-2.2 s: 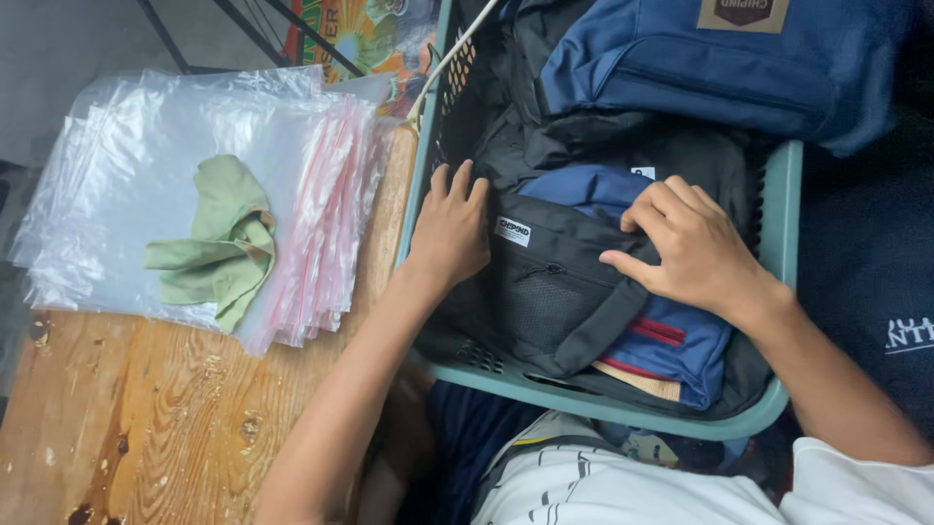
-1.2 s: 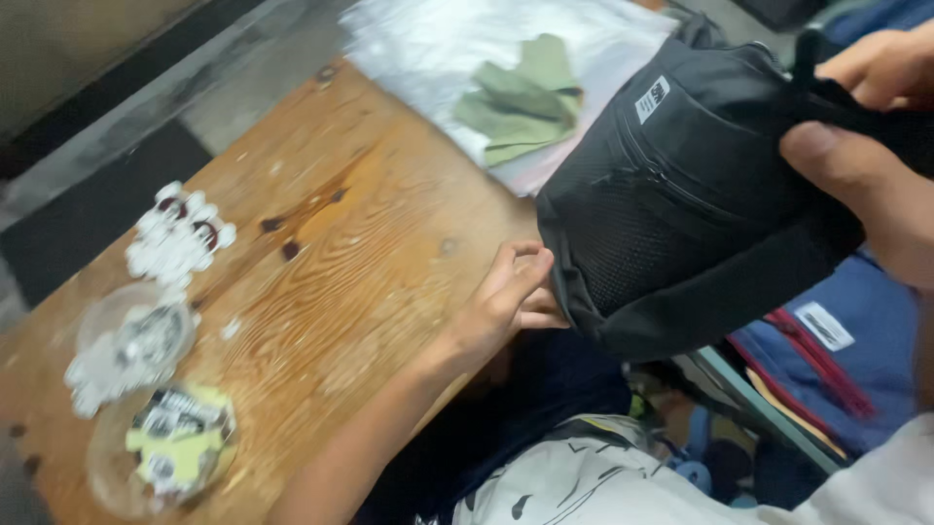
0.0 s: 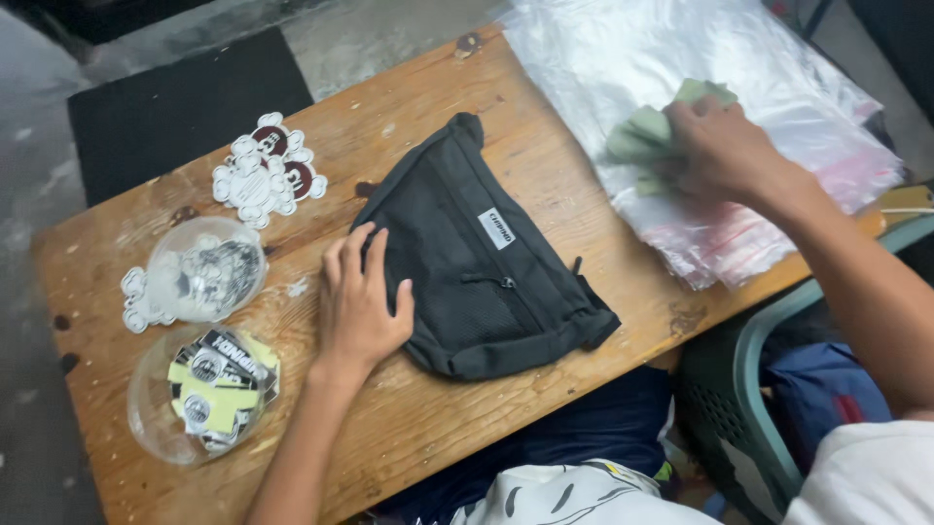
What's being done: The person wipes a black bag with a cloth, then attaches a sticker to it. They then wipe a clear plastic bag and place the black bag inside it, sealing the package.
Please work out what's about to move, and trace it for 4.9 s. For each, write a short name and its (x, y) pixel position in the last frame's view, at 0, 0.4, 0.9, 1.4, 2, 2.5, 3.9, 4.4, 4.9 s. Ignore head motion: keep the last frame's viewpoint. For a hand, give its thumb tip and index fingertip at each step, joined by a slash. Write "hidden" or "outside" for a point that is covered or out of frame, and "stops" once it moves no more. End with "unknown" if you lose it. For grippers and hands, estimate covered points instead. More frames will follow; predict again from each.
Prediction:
black waist bag: (470, 262) (473, 268) (472, 279) (476, 281) (462, 261) (473, 300) (463, 257) (477, 290) (477, 281)
green cloth: (660, 134) (492, 189) (382, 200) (373, 193) (466, 282) (380, 228) (482, 329) (462, 179) (596, 360)
left hand: (407, 284)/(383, 233) (408, 294)/(373, 223) (403, 296)/(352, 221) (399, 302)/(341, 219) (388, 284)/(396, 269) (367, 285)/(373, 278) (435, 327)/(438, 300) (434, 326)/(451, 279) (433, 329)/(457, 280)
right hand: (676, 166)/(681, 138) (506, 205)/(501, 158) (400, 192)/(389, 175) (392, 221)/(386, 215) (475, 283)/(467, 277) (404, 244)/(401, 225) (503, 320)/(483, 302) (465, 194)/(462, 164) (624, 360)/(592, 330)

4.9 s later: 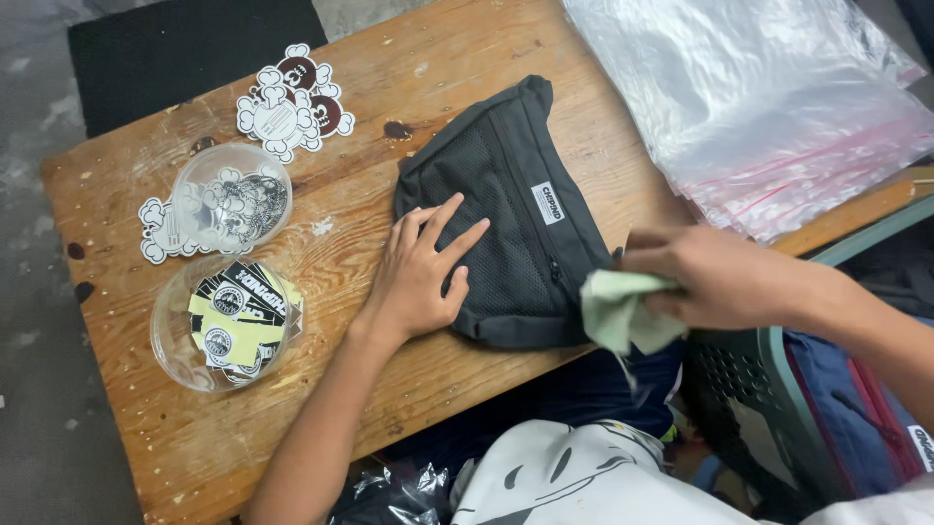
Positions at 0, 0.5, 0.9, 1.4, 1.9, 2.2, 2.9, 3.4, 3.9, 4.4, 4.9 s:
black waist bag: (508, 226) (507, 211) (509, 265) (503, 216) (498, 217) (523, 252) (504, 238) (504, 235) (500, 239) (492, 159) (481, 219)
green cloth: (625, 309) (469, 310) (396, 205) (495, 336) (560, 298) (423, 149) (520, 216) (606, 281) (647, 245) (805, 76) (577, 189)
left hand: (460, 273)/(487, 224) (450, 253)/(475, 222) (378, 223)/(377, 171) (430, 241)/(436, 202) (445, 245)/(448, 218) (453, 255)/(434, 202) (442, 260)/(472, 223) (438, 263)/(469, 230) (460, 338)/(477, 300) (323, 175)/(321, 234) (406, 190)/(368, 170)
right hand: (655, 307)/(624, 279) (494, 318)/(480, 297) (427, 235)/(415, 209) (522, 332)/(492, 309) (590, 297)/(582, 286) (465, 158)/(431, 129) (559, 241)/(528, 208) (641, 289)/(614, 257) (665, 246)/(644, 218) (824, 78)/(791, 68) (583, 187)/(575, 170)

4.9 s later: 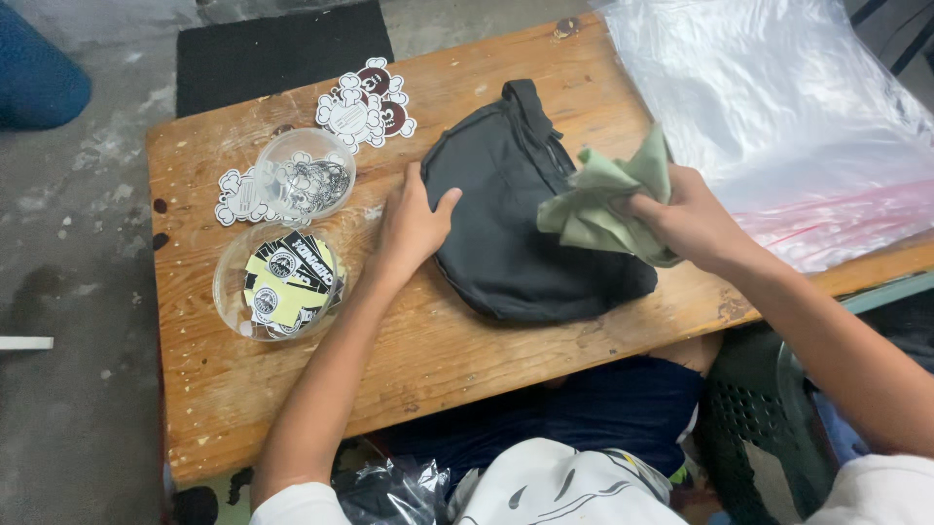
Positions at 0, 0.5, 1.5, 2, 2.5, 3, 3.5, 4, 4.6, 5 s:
black waist bag: (518, 226) (534, 238) (536, 237) (524, 224) (526, 218) (540, 248) (536, 209) (532, 237) (544, 252) (536, 213)
green cloth: (613, 204) (483, 136) (517, 151) (602, 293) (437, 185) (514, 196) (506, 271) (617, 319) (513, 221) (505, 235)
left hand: (454, 190)/(423, 169) (469, 207)/(466, 175) (477, 217)/(477, 177) (476, 212)/(475, 176) (425, 196)/(421, 152) (479, 224)/(476, 176) (486, 236)/(481, 191) (484, 239)/(484, 195) (482, 242)/(490, 199) (472, 253)/(482, 195)
right hand: (619, 201)/(612, 187) (518, 150)/(497, 120) (548, 150)/(539, 136) (631, 294)/(617, 290) (459, 234)/(438, 195) (543, 206)/(526, 190) (543, 275)/(521, 255) (640, 331)/(654, 318) (547, 221)/(528, 201) (535, 275)/(538, 234)

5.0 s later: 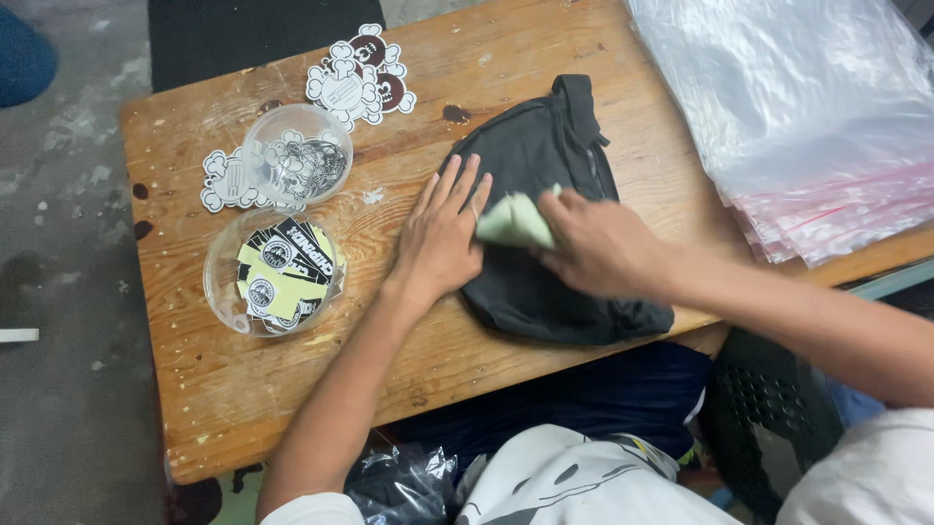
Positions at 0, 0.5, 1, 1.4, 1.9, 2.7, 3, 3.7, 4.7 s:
black waist bag: (547, 197) (532, 168) (536, 167) (531, 165) (555, 165) (564, 175) (559, 195) (526, 193) (559, 216)
green cloth: (515, 222) (624, 216) (589, 241) (628, 188) (491, 268) (519, 296) (642, 299) (761, 177) (677, 201)
left hand: (479, 241)/(489, 178) (503, 270)/(482, 203) (520, 243)/(503, 238) (507, 237)/(501, 224) (498, 231)/(499, 229) (505, 237)/(511, 246) (510, 256)/(501, 259) (652, 237)/(630, 239) (533, 237)/(531, 228)
right hand: (546, 263)/(550, 220) (675, 237)/(644, 201) (619, 266)/(605, 230) (631, 208)/(632, 174) (542, 247)/(507, 217) (530, 275)/(521, 273) (653, 303)/(646, 282) (740, 193)/(757, 171) (669, 220)/(688, 191)

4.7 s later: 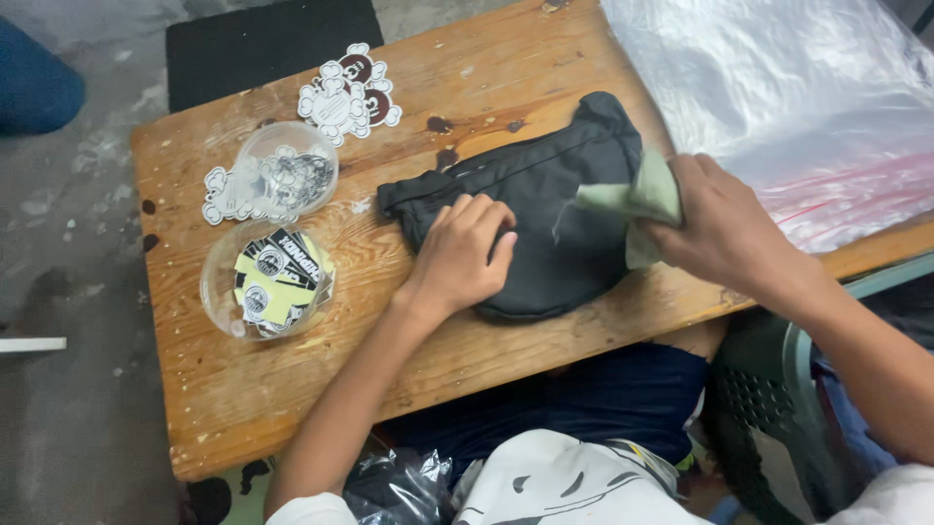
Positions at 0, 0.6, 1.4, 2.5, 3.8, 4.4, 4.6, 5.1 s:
black waist bag: (533, 219) (541, 169) (533, 295) (528, 212) (517, 205) stops
green cloth: (642, 201) (676, 168) (631, 145) hidden (778, 104) stops
crossbones sticker tag: (333, 108) (333, 108) (333, 108) (333, 108) hidden (337, 107) (336, 102) (377, 113)
left hand: (510, 240)/(507, 232) (460, 187)/(495, 180) (519, 234)/(539, 192) (516, 270)/(508, 234) (307, 233)/(291, 208) (309, 230)/(294, 212) (332, 233)/(319, 215) (393, 201)/(388, 182)
right hand: (644, 220)/(663, 191) (616, 166)/(657, 123) (591, 166)/(598, 123) unknown

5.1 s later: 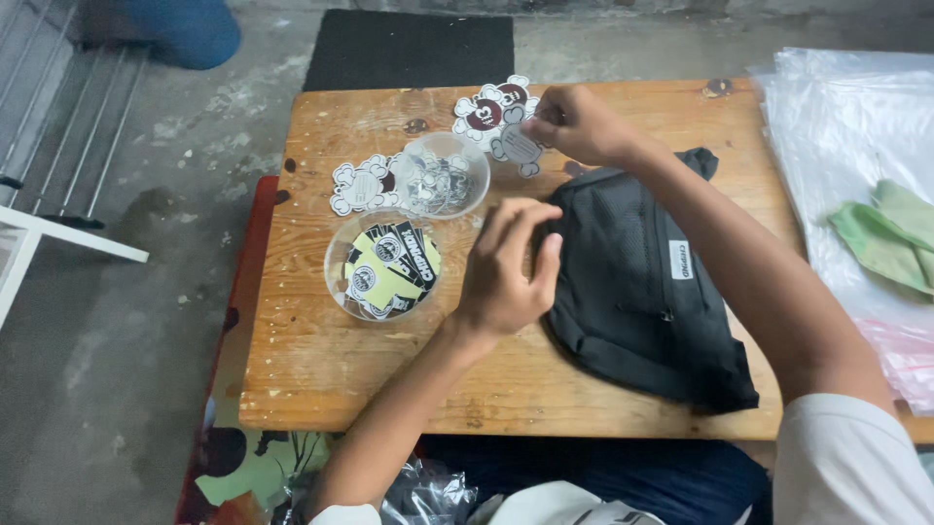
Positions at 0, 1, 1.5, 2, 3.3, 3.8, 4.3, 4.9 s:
crossbones sticker tag: (518, 143) (648, 299) (653, 312) (660, 315) (646, 311) (646, 317) (668, 326) (663, 313)
small metal ball chain: hidden (744, 274) (678, 312) (692, 312) (694, 317) (714, 320) (720, 337) (754, 330)
left hand: (554, 235)/(555, 216) (660, 314)/(672, 293) (670, 303)/(669, 295) (679, 310)/(670, 301) (668, 310)/(663, 302) (661, 308)/(661, 303) (674, 324)/(699, 286) (748, 335)/(752, 331)
right hand: (525, 129)/(546, 132) (752, 294)/(733, 306) (685, 319)/(673, 326) (706, 314)/(692, 311) (690, 320)/(684, 301) (752, 312)/(743, 309) (742, 340)/(736, 333) (767, 335)/(762, 316)

